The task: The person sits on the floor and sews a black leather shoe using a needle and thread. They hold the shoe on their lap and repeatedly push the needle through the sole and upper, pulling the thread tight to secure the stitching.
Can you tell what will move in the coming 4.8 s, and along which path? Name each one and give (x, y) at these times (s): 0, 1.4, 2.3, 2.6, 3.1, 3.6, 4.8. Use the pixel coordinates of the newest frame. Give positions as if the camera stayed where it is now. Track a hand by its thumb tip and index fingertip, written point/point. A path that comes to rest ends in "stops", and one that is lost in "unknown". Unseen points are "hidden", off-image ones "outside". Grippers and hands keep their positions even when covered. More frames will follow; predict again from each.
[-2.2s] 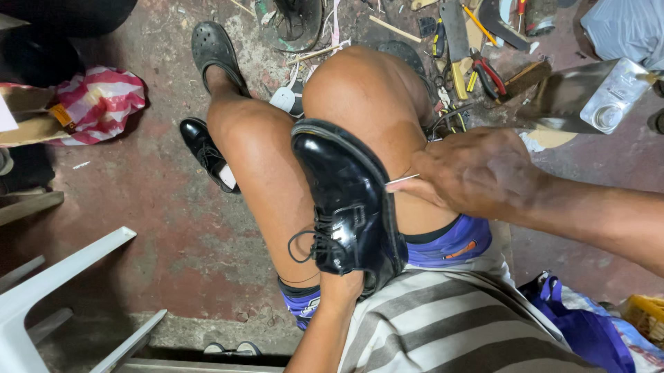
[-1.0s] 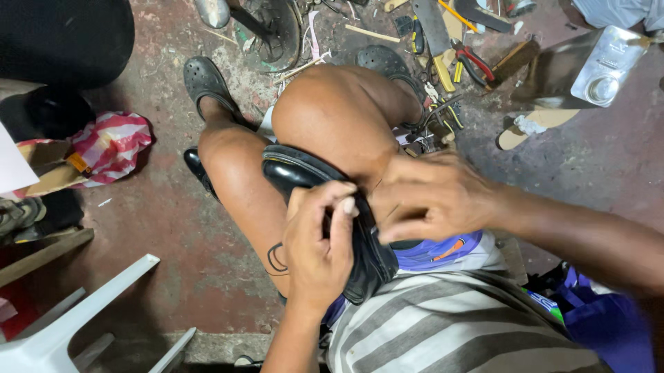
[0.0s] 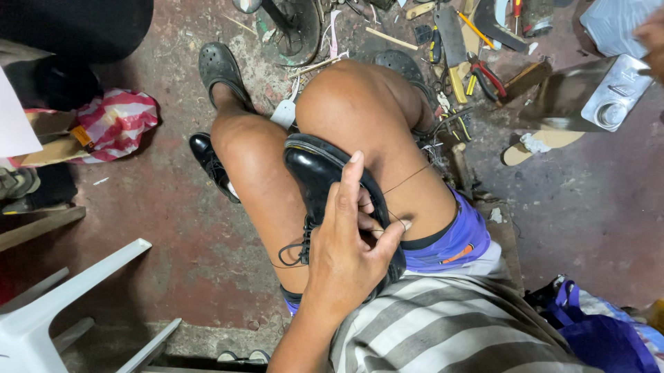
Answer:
black leather lace-up shoe: (330, 202) (347, 207) (344, 209) (344, 210) (342, 211) (334, 206) (348, 209)
wooden-handled stitching awl: hidden (399, 191) (387, 197) (395, 203) (402, 198) (366, 193) (436, 204)
black sewing thread: (407, 180) (389, 176) (302, 284) (299, 286) (295, 285) (293, 278) (404, 171)
left hand: (405, 229)/(353, 152) (319, 271)/(306, 299) (352, 258)/(352, 255) (347, 241)/(349, 223) (351, 253)/(340, 231) (354, 235)/(355, 226) (359, 253)/(366, 227)
right hand: (568, 90)/(572, 83) (365, 225)/(365, 168) (356, 228)/(355, 170) (371, 238)/(371, 155) (385, 217)/(391, 194) (337, 200)/(349, 202) (417, 200)/(398, 178)

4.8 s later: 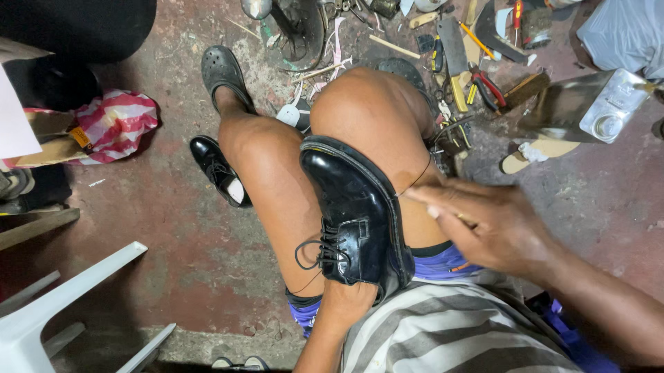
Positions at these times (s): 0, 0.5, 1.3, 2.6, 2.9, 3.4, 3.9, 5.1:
black leather lace-up shoe: (358, 216) (352, 215) (355, 224) (362, 217) (364, 212) (372, 217) (363, 221) (359, 229)
wooden-handled stitching awl: (456, 213) (415, 200) (420, 206) (400, 200) (434, 189) (450, 191) (446, 203) (397, 208)
black sewing thread: (417, 178) (415, 176) (303, 294) (309, 289) (275, 289) (302, 311) (307, 299) (312, 302)
left hand: (371, 260)/(379, 234) (371, 258)/(375, 232) (376, 258)/(383, 234) (380, 278)/(380, 250) (277, 310)/(283, 302) (316, 321)/(313, 316) (371, 277)/(382, 295) (380, 246)/(374, 226)
right hand: (436, 209)/(417, 186) (427, 226)/(398, 194) (433, 216)/(400, 197) (401, 206)/(409, 195) (418, 200)/(417, 190) (428, 204)/(429, 193) (428, 216)/(418, 204) (418, 220)/(406, 210)

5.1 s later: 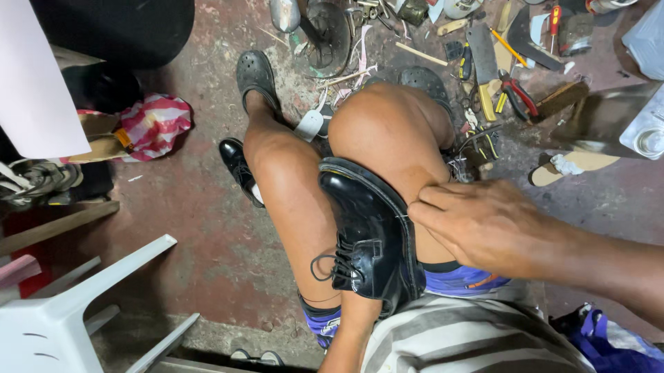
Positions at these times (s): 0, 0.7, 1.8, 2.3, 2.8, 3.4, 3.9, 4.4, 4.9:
black leather lace-up shoe: (371, 233) (373, 229) (400, 236) (370, 215) (362, 217) (350, 216) (370, 237) (375, 249) (392, 251)
wooden-handled stitching awl: (408, 216) (434, 199) (457, 216) (496, 217) (477, 215) (456, 212) (431, 213) (436, 220) (438, 218)
black sewing thread: (322, 300) (324, 296) (424, 216) (437, 233) (452, 200) (302, 284) (319, 301) (313, 282) (321, 278)
left hand: (391, 252)/(387, 232) (389, 254)/(385, 233) (397, 227)/(394, 203) (441, 240)/(430, 177) (443, 251)/(408, 171) (396, 254)/(388, 217) (346, 295)/(309, 280) (335, 290)/(326, 288) (339, 291)/(333, 288)
right hand: (429, 228)/(417, 218) (422, 218)/(468, 189) (435, 234)/(436, 211) (456, 237)/(457, 227) (543, 157)/(541, 134) (453, 215)/(435, 194) (395, 241)/(398, 188) (394, 250)/(400, 198) (403, 253)/(408, 199)

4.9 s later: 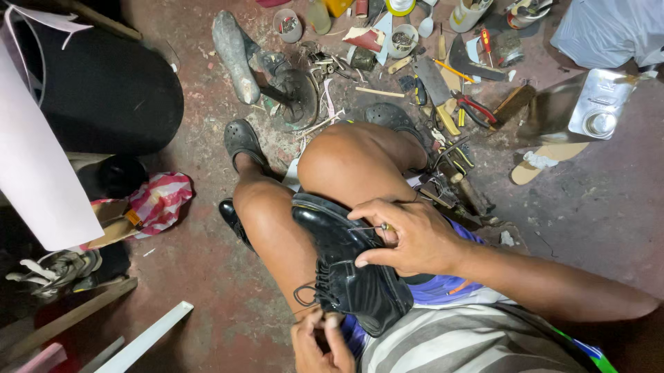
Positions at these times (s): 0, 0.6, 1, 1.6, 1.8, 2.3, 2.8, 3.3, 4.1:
black leather lace-up shoe: (351, 264) (347, 245) (340, 249) (332, 258) (334, 256) (334, 251) (322, 252) (325, 251) (338, 273)
wooden-handled stitching awl: (384, 227) (396, 215) (399, 218) (371, 227) (370, 228) (371, 228) (360, 234) (357, 226) (319, 235)
black sewing thread: (309, 309) (298, 295) (280, 318) (316, 311) (305, 323) (301, 323) (299, 324) (290, 323) (305, 335)
left hand: (328, 318)/(322, 316) (297, 319)/(290, 310) (316, 314)/(310, 334) (289, 364)/(287, 357) (345, 327)/(335, 309) (344, 285)/(346, 272) (337, 279)/(330, 267) (347, 277)/(341, 262) (361, 285)/(361, 273)
right hand: (361, 265)/(354, 215) (368, 247)/(365, 202) (367, 249)/(365, 204) (348, 251)/(346, 208) (345, 252)/(344, 208) (345, 255)/(341, 205) (346, 264)/(329, 208) (343, 232)/(349, 235) (298, 232)/(312, 231)

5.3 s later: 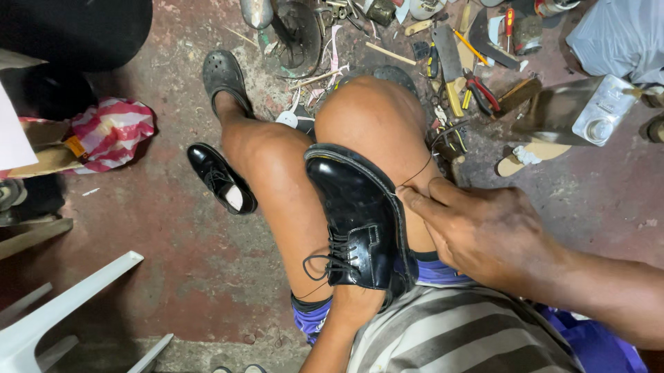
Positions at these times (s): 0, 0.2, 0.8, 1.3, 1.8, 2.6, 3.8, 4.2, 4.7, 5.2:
black leather lace-up shoe: (363, 221) (361, 216) (369, 215) (365, 220) (367, 215) (377, 221) (381, 234) (381, 230) (371, 224) (368, 228)
wooden-handled stitching awl: (420, 202) (414, 190) (458, 184) (399, 197) (449, 186) (463, 185) (430, 207) (422, 204) (407, 200) (422, 192)
black sewing thread: (417, 173) (417, 174) (316, 282) (317, 291) (324, 287) (295, 299) (326, 300) (328, 299) (315, 295) (313, 300)
left hand: (383, 254)/(384, 228) (385, 252)/(387, 228) (387, 254)/(388, 233) (399, 247)/(398, 230) (274, 309)/(290, 301) (348, 294)/(339, 286) (381, 248)/(378, 231) (384, 242)/(380, 224) (381, 238)/(374, 217) (381, 247)/(372, 223)
right hand: (436, 229)/(405, 189) (425, 218)/(395, 186) (438, 192)/(417, 186) (400, 202)/(411, 192) (428, 196)/(426, 186) (435, 192)/(439, 187) (439, 215)/(441, 207) (431, 213)/(436, 203) (429, 212)/(418, 196) (416, 212)/(452, 184)

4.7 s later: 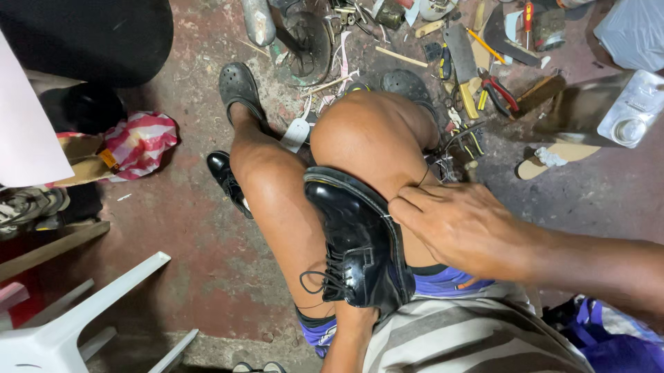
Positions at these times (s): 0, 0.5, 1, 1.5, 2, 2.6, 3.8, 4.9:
black leather lace-up shoe: (359, 238) (357, 241) (354, 249) (380, 240) (376, 243) (380, 249) (364, 231) (364, 222)
wooden-handled stitching awl: (388, 216) (405, 207) (472, 189) (481, 198) (489, 206) hidden (424, 208) (405, 208)
black sewing thread: (309, 307) (309, 311) (410, 197) (435, 188) (436, 219) (413, 237) (330, 311) (316, 304)
left hand: (374, 249)/(368, 229) (374, 258)/(366, 235) (312, 331)/(321, 317) (416, 222)/(413, 216) (360, 223)/(354, 197) (425, 249)/(364, 187) (345, 313)/(300, 285) (367, 302)/(360, 293)
right hand: (411, 227)/(399, 212) (399, 227)/(434, 198) (437, 204)/(493, 189) (437, 252)/(453, 223) (461, 224)/(469, 218) (413, 225)/(416, 218) (396, 239)/(387, 186) (368, 242)/(370, 183)

